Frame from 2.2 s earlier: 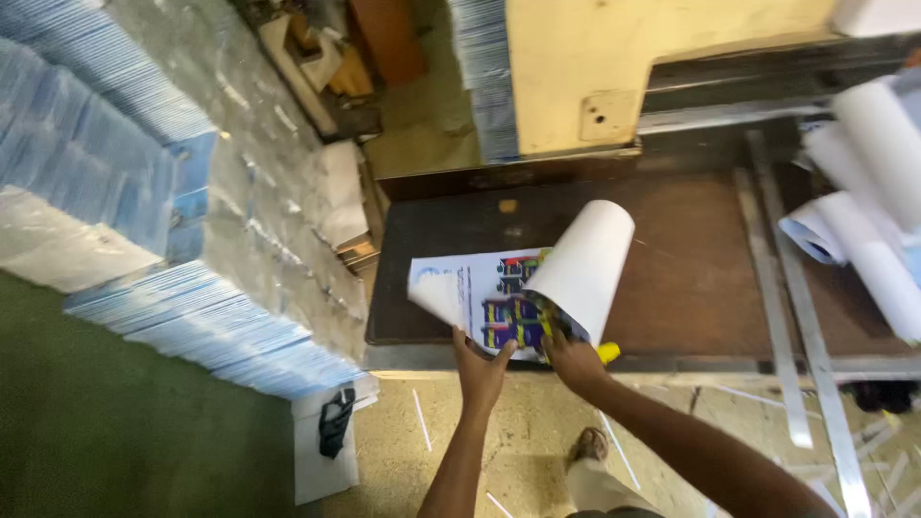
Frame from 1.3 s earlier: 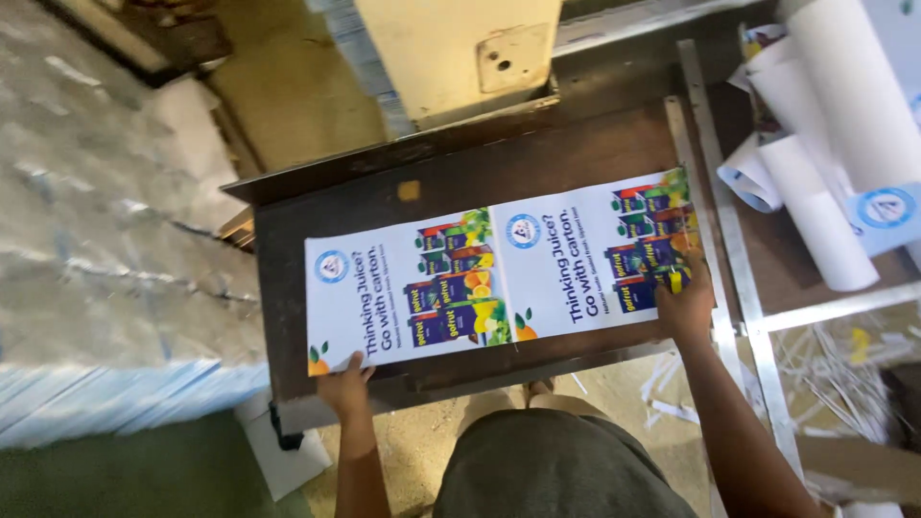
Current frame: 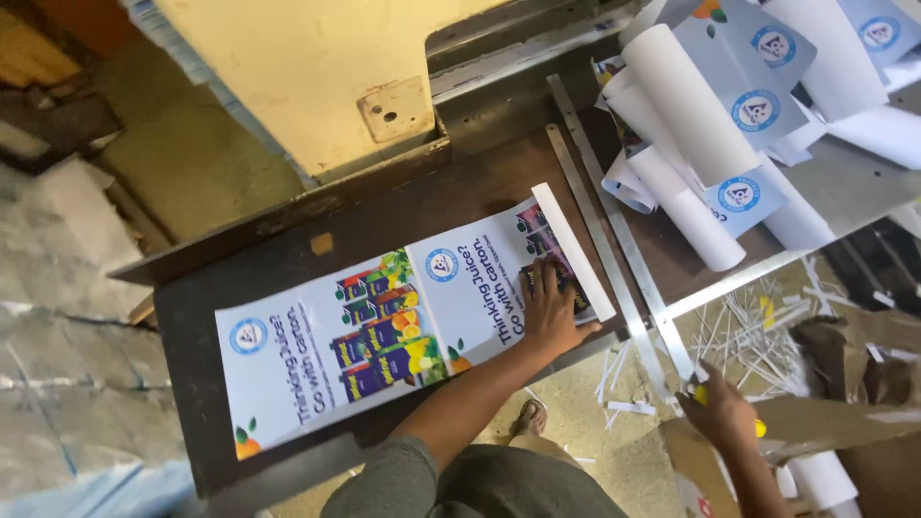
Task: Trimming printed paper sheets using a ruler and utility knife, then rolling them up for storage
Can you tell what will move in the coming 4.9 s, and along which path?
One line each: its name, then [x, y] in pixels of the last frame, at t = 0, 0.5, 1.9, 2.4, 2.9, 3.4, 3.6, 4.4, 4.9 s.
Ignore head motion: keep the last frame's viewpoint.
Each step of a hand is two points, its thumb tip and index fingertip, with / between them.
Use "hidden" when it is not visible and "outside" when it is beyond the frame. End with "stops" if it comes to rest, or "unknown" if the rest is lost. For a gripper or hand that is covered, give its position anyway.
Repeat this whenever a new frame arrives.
short steel ruler: [609, 265] [609, 265] [606, 239] [625, 252] [442, 292] [428, 301] [426, 313] [428, 315] [460, 365]
long steel ruler: [633, 259] [634, 278] [589, 294] stops
yellow utility knife: [712, 401] [739, 446] [667, 359] [685, 409] [494, 425] [489, 423] [484, 411] [490, 406] [677, 379]
left hand: [600, 326]/[570, 287] [598, 307]/[588, 262] [596, 298]/[584, 262] [422, 304]/[400, 262] [419, 305]/[395, 266] [427, 317]/[403, 271] [433, 314]/[403, 263] [428, 322]/[402, 260] [410, 369]/[405, 357]
right hand: [681, 398]/[702, 361] [722, 445]/[728, 417] [633, 355]/[662, 334] [669, 400]/[680, 380] [478, 417]/[493, 405] [470, 419]/[487, 408] [465, 403]/[471, 409] [469, 403]/[472, 414] [679, 357]/[656, 354]

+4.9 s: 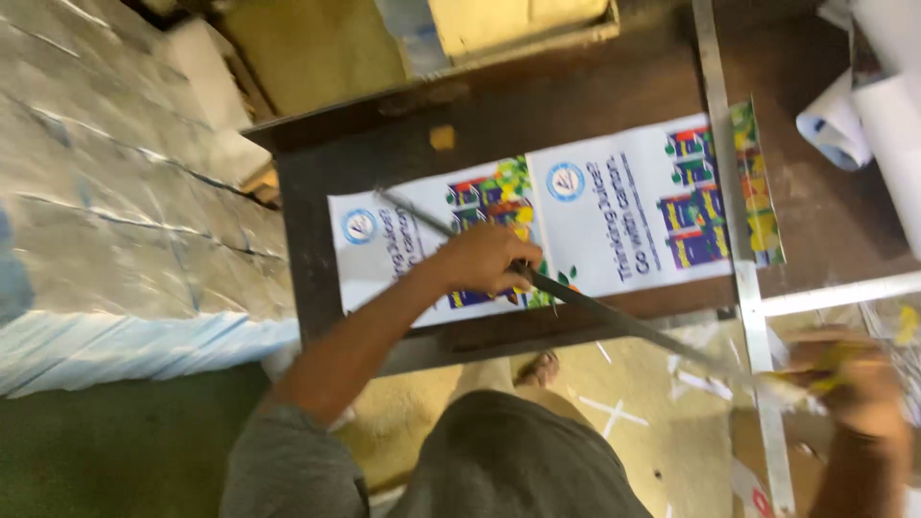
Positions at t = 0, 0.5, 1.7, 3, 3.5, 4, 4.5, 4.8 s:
short steel ruler: [576, 299] [575, 206] [542, 238] stops
yellow utility knife: [832, 374] [583, 388] [585, 346] stops
left hand: [528, 291]/[525, 277] [564, 281]/[565, 281] [546, 246]/[528, 176] stops
right hand: [848, 351]/[807, 340] [554, 391]/[559, 363] [566, 336]/[561, 347] stops

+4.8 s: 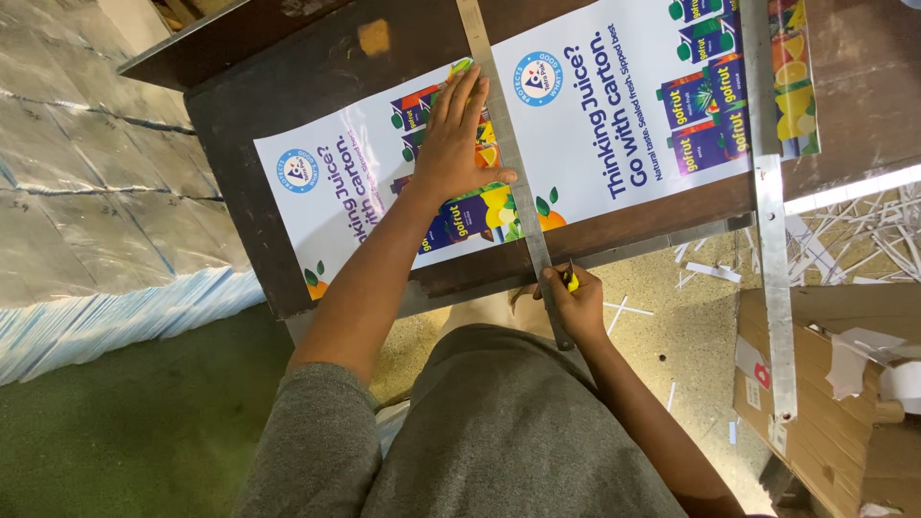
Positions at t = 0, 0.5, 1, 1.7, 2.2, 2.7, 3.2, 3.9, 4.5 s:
yellow utility knife: [571, 282] [572, 281] [613, 222] [518, 55] [512, 65] [528, 143] [565, 272] [577, 277] [572, 275]
left hand: [521, 174]/[487, 79] [523, 174]/[487, 79] [512, 194]/[484, 82] [489, 116]/[477, 73] [505, 125]/[493, 79] [507, 129]/[481, 69] [524, 188]/[488, 81] [519, 172]/[483, 83] [517, 174]/[482, 82]
right hand: [548, 270]/[542, 290] [547, 270]/[543, 288] [591, 232]/[615, 213] [510, 71]/[526, 40] [511, 84]/[520, 51] [522, 157]/[533, 128] [561, 288]/[567, 257] [544, 283]/[566, 269] [542, 275]/[549, 276]

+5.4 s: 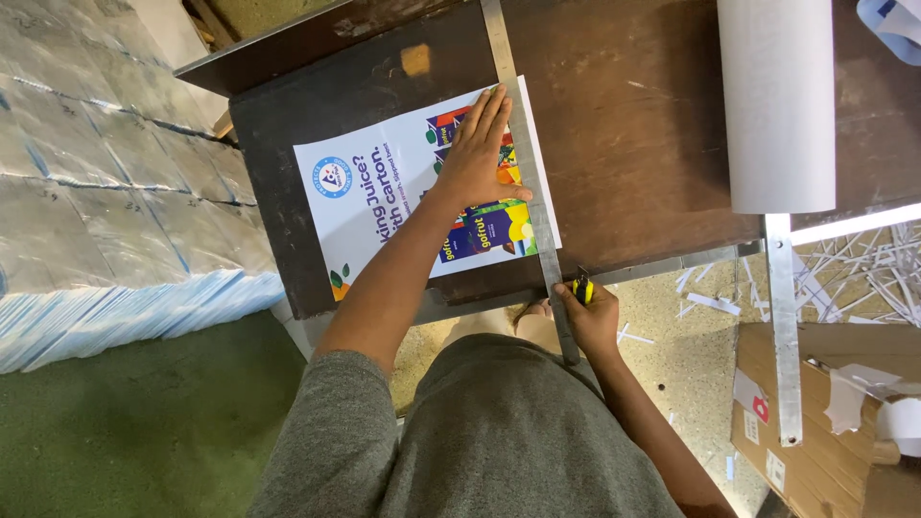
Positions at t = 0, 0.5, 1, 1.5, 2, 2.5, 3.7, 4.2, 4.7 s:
yellow utility knife: [583, 289] [583, 289] [583, 290] [584, 290] [585, 290] [609, 190] [536, 95] [553, 184] [568, 281]
left hand: [535, 197]/[509, 99] [535, 195]/[509, 99] [535, 197]/[509, 99] [536, 197]/[510, 98] [536, 198]/[509, 99] [523, 150]/[513, 105] [542, 203]/[514, 102] [532, 192]/[509, 99] [530, 202]/[508, 102]
right hand: [558, 287]/[560, 293] [559, 286]/[561, 293] [559, 287]/[561, 294] [560, 287]/[561, 294] [560, 286]/[562, 293] [581, 187]/[599, 192] [541, 111]/[541, 90] [555, 198]/[556, 172] [572, 300]/[571, 275]

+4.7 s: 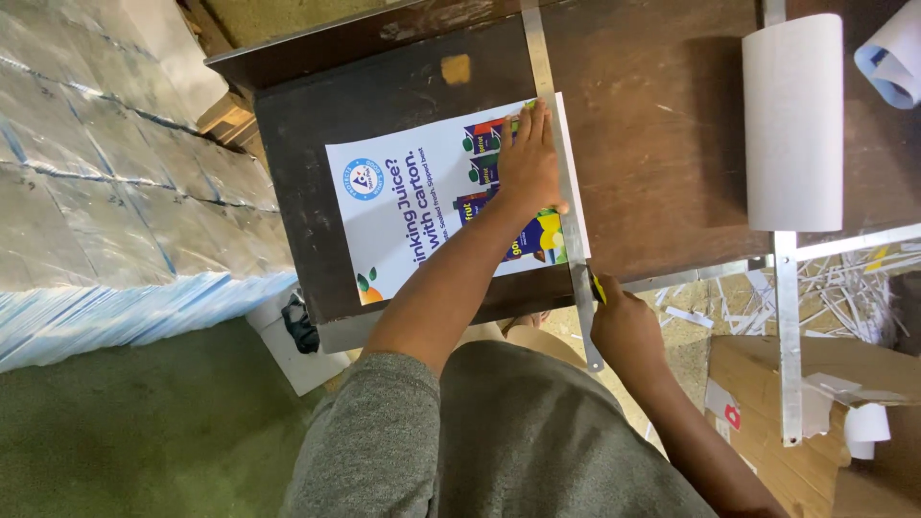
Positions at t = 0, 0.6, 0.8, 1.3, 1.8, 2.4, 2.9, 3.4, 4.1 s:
printed juice poster sheet: [453, 201] [453, 201] [453, 201] [453, 201] [453, 201] [450, 203] [348, 211] [483, 201] [549, 252]
printed juice poster sheet: [793, 124] [793, 124] [793, 124] [793, 124] [793, 124] [793, 124] [793, 124] [813, 134] [632, 232]
short steel ruler: [561, 180] [561, 180] [561, 180] [561, 180] [561, 180] [565, 207] [589, 193] [589, 162] [589, 162]
yellow utility knife: [599, 289] [617, 283] [642, 331] [625, 278] [654, 306] [599, 318] [635, 313] [874, 221] [639, 334]
thin white paper strip: [573, 176] [585, 202] [604, 265] [601, 245] [614, 267] hidden hidden hidden hidden
left hand: [561, 213]/[547, 116] [564, 210]/[549, 114] [564, 212]/[544, 114] [567, 212]/[554, 165] [480, 212]/[449, 184] [370, 239]/[353, 238] [253, 250]/[254, 269] [406, 237]/[407, 228] [541, 236]/[519, 230]
right hand: [604, 308]/[602, 284] [631, 299]/[616, 283] [658, 348]/[650, 336] [602, 277]/[628, 273] [644, 327]/[661, 315] [573, 331]/[610, 310] [623, 306]/[635, 294] [854, 175]/[853, 219] [643, 321]/[617, 305]

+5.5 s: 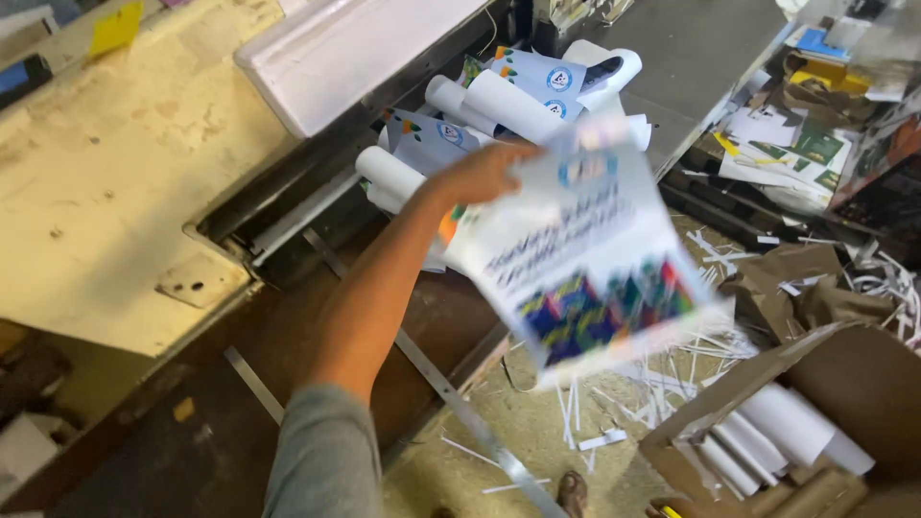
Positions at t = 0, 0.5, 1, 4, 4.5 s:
printed juice poster sheet: [583, 256] [488, 81] [491, 142] stops
printed juice poster sheet: [604, 281] [517, 59] [518, 144] stops
short steel ruler: [273, 410] [273, 410] [273, 410] hidden [386, 408]
yellow utility knife: hidden hidden outside [855, 487] hidden
rolled white paper sheet: [806, 429] [806, 429] [806, 429] [823, 444] hidden
left hand: [513, 185]/[539, 154] [455, 81]/[424, 59] [512, 447]/[522, 441] [418, 500]/[426, 503] [454, 492]/[460, 496]

